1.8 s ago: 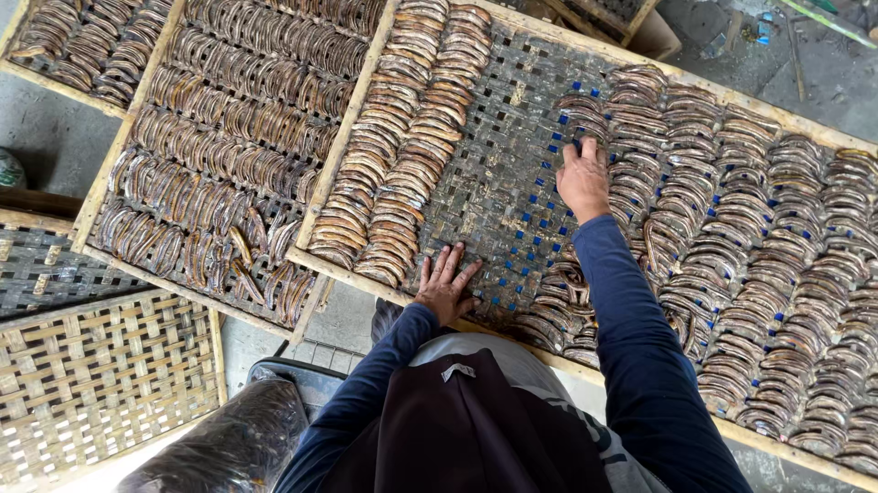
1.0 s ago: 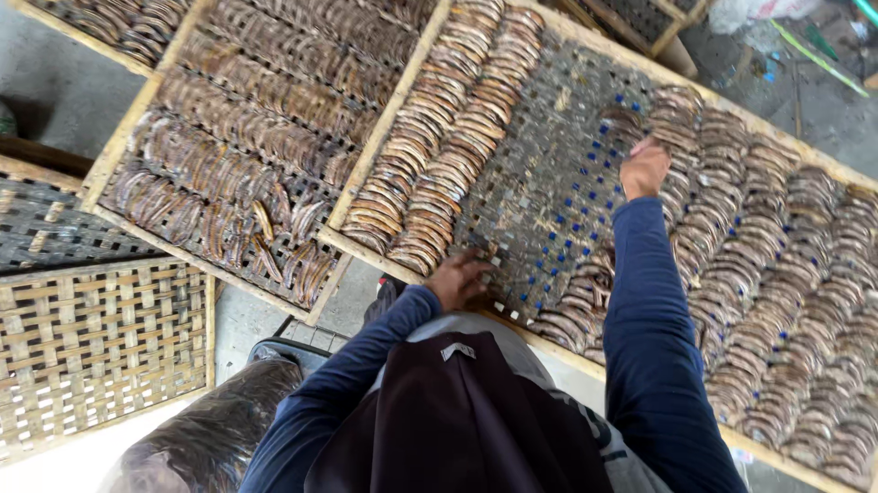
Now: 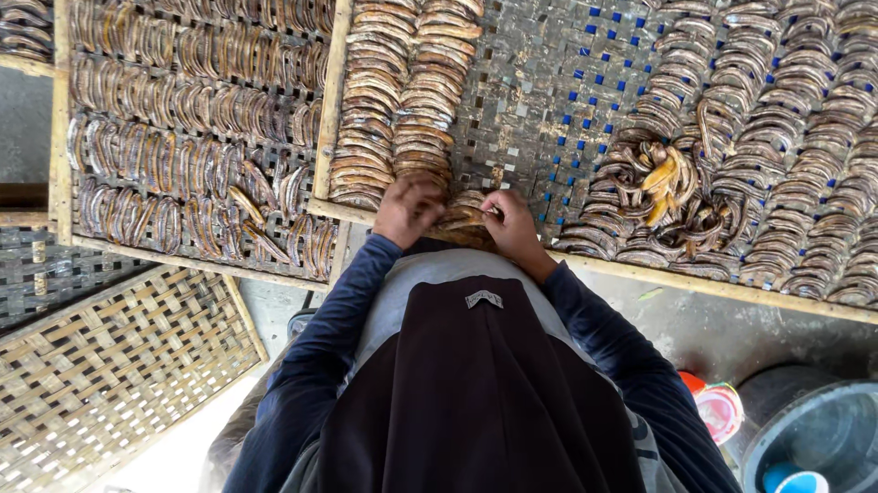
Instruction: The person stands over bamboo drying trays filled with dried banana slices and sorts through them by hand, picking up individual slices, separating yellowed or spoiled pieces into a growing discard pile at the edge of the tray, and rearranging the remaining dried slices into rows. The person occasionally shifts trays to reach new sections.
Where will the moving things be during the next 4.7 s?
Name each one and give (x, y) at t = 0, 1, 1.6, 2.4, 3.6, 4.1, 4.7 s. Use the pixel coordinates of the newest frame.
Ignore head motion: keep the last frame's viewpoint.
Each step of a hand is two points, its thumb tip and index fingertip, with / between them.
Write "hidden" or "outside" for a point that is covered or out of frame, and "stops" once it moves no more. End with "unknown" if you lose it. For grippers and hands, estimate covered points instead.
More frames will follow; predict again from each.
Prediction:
left hand: (439, 208)/(435, 191) (449, 212)/(450, 202) (446, 214)/(444, 205) (443, 206)/(443, 199) (378, 225)/(376, 219) (382, 219)/(382, 213) (376, 222)/(375, 215)
right hand: (485, 215)/(489, 206) (489, 209)/(491, 202) (491, 199)/(491, 191) (479, 217)/(483, 197) outside outside outside

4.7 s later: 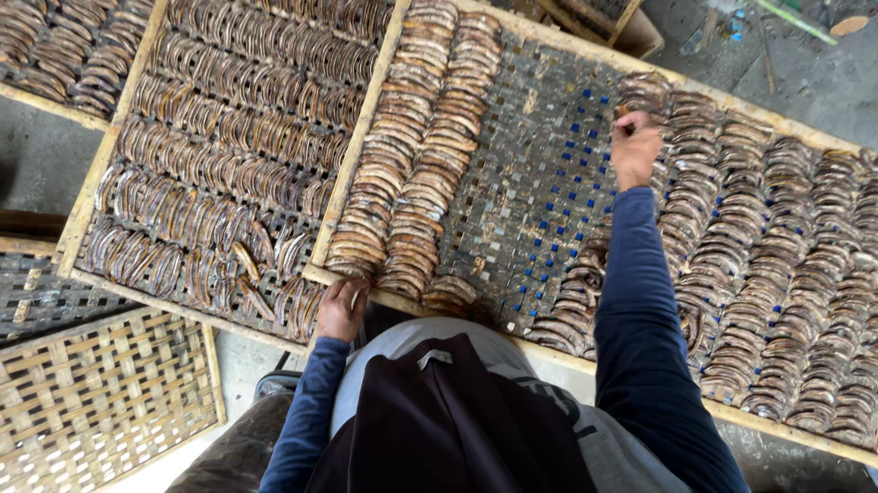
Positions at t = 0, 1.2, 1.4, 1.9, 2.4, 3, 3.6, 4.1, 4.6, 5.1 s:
dark curved banana slice: (630, 114) (470, 253) (471, 249) (466, 254) (457, 250) (455, 252) (455, 252) hidden hidden hidden
thin golden banana slice: hidden hidden hidden hidden (662, 242) (662, 231) (493, 222) (452, 242) (465, 251) (465, 251)
left hand: (365, 291)/(365, 284) (455, 267)/(452, 261) (462, 257)/(459, 243) (453, 252)/(455, 244) (439, 253)/(443, 240) (433, 249)/(437, 243) (416, 240)/(419, 232) (436, 249)/(439, 239) stops
right hand: (614, 115)/(618, 112) (482, 272)/(487, 267) (486, 266)/(489, 260) (482, 265)/(481, 258) (505, 261)/(506, 256) (655, 234)/(665, 228) (506, 226)/(499, 222) (461, 247)/(459, 242) (551, 322)/(555, 311) (516, 323)/(534, 318)

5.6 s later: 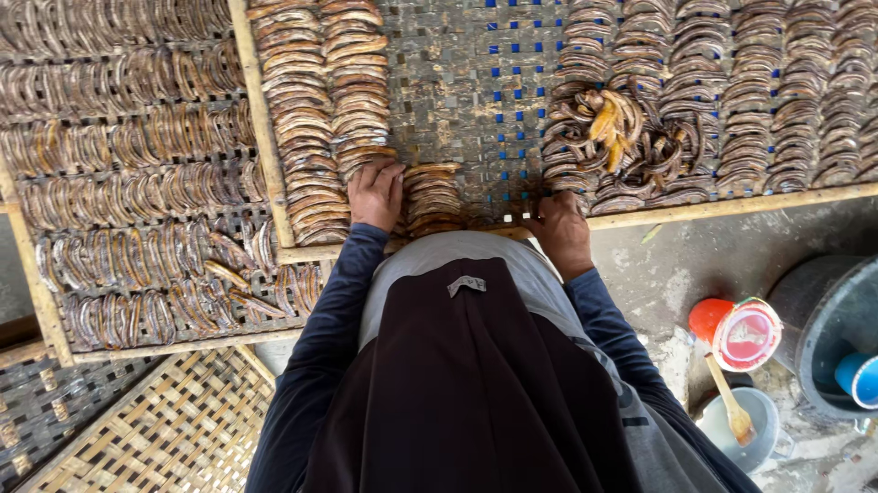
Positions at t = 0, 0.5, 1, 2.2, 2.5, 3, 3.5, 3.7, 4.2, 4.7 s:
pale brown banana slice: (560, 205) (584, 200) (474, 173) (424, 151) (428, 148) (424, 149) (424, 149) (424, 149) hidden hidden
orange-brown banana slice: hidden hidden hidden hidden hidden hidden (563, 165) (569, 162) (445, 145) (408, 134)
left hand: (399, 174)/(400, 166) (376, 169)/(376, 160) (380, 167)/(380, 159) (389, 165)/(387, 156) (403, 168)/(404, 160) (397, 169)/(396, 162) (397, 176)/(398, 166) (394, 178)/(398, 168) (392, 173)/(391, 164) (407, 159)/(399, 139)
right hand: (529, 222)/(544, 216) (579, 203)/(582, 205) (488, 184)/(494, 177) (448, 158)/(451, 150) (458, 144)/(456, 138) (489, 160)/(484, 152) (537, 182)/(554, 176) (566, 174)/(568, 172) (471, 147)/(473, 137) (428, 130)/(422, 121)

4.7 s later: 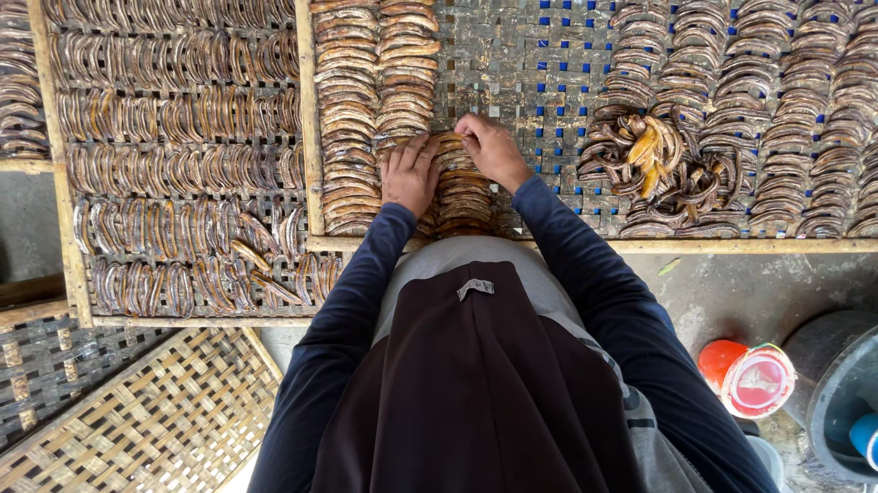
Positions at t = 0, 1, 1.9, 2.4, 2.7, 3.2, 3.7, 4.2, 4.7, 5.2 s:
tan dried banana slice: hidden (592, 159) (656, 114) (448, 148) (447, 135) (459, 98) (452, 140) (451, 141) hidden hidden
narrow tan banana slice: hidden hidden hidden hidden hidden hidden hidden hidden (673, 115) (447, 116)
left hand: (438, 163)/(434, 143) (432, 165)/(433, 157) (469, 179)/(468, 169) (442, 147)/(439, 140) (424, 133)/(421, 125) (458, 99)/(452, 65) (433, 136)/(431, 134) (418, 141)/(417, 133) (462, 141)/(462, 131) (434, 111)/(434, 101)
right hand: (462, 138)/(458, 128) (563, 190)/(570, 165) (649, 126)/(650, 121) (470, 156)/(461, 147) (465, 127)/(469, 116) (463, 95)/(469, 69) (467, 132)/(470, 129) (608, 118)/(609, 108) (665, 123)/(670, 118) (457, 115)/(459, 105)

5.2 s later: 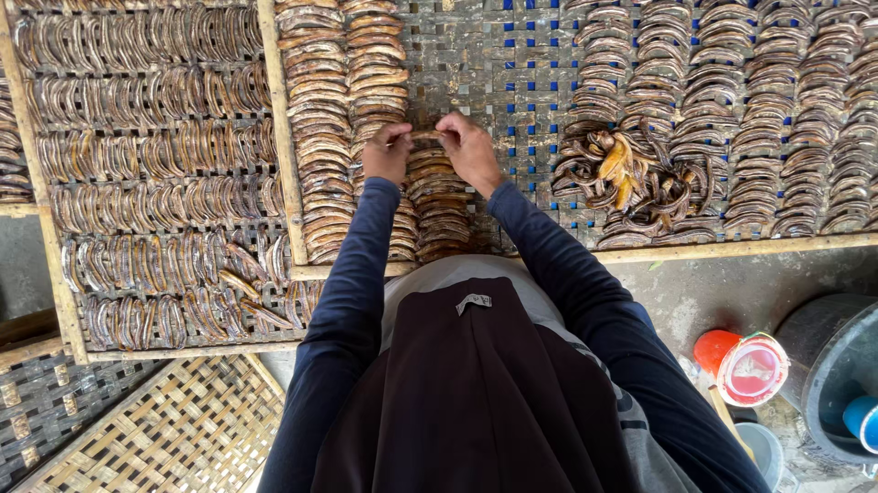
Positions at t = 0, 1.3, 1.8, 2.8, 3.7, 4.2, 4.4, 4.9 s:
golden dried banana slice: hidden (501, 142) (442, 134) (431, 137) stops
wide yellow banana slice: (616, 157) (616, 157) (616, 157) (629, 159) (520, 236) stops
long golden-brown banana slice: hidden hidden hidden hidden hidden (619, 146) (628, 132) (481, 148)
left hand: (413, 129)/(412, 119) (496, 159)/(496, 140) (422, 134)/(418, 130) (426, 160)/(424, 154) (475, 208)/(476, 195) (467, 192)/(469, 182) (469, 185)/(471, 175) (478, 154)/(477, 133)
right hand: (435, 132)/(436, 123) (517, 127)/(519, 106) (454, 125)/(459, 118) (627, 165)/(638, 153) (548, 223)/(544, 215) (619, 151)/(625, 139) (637, 133)/(640, 129) (494, 151)/(488, 146)

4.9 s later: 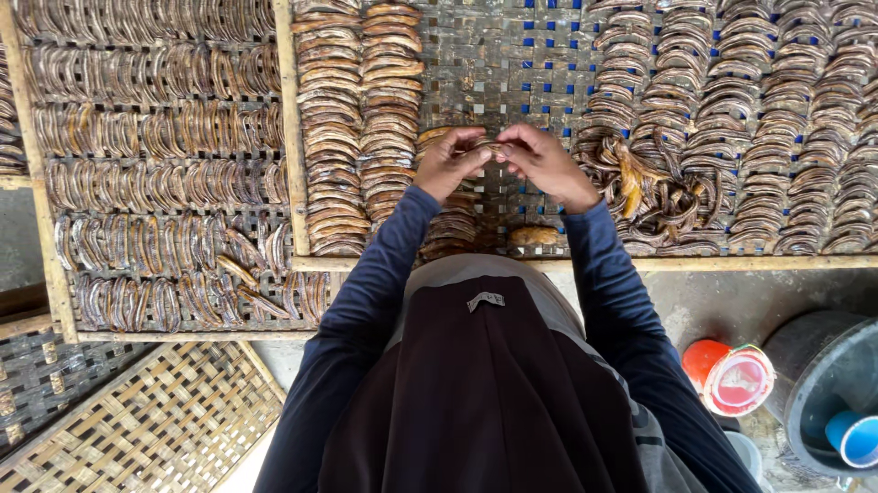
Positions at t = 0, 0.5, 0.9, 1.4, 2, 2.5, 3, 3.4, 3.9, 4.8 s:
long golden-brown banana slice: (490, 147) (448, 110) (448, 108) (439, 114) (453, 88) (431, 86) (444, 101) (452, 117) (445, 112) (445, 112)
left hand: (487, 152)/(487, 130) (437, 114)/(428, 105) (438, 119)/(431, 105) (429, 135)/(424, 117) (446, 117)/(453, 111) (443, 94)/(441, 84) (425, 100)/(422, 93) (426, 120)/(424, 116) (411, 142)/(411, 136) (498, 195)/(501, 180)
right hand: (503, 150)/(497, 145) (467, 112)/(469, 103) (466, 117)/(467, 106) (458, 126)/(456, 107) (468, 74)/(461, 66) (443, 105)/(441, 76) (466, 99)/(465, 91) (482, 114)/(481, 111) (560, 139)/(554, 126) (598, 172)/(610, 164)

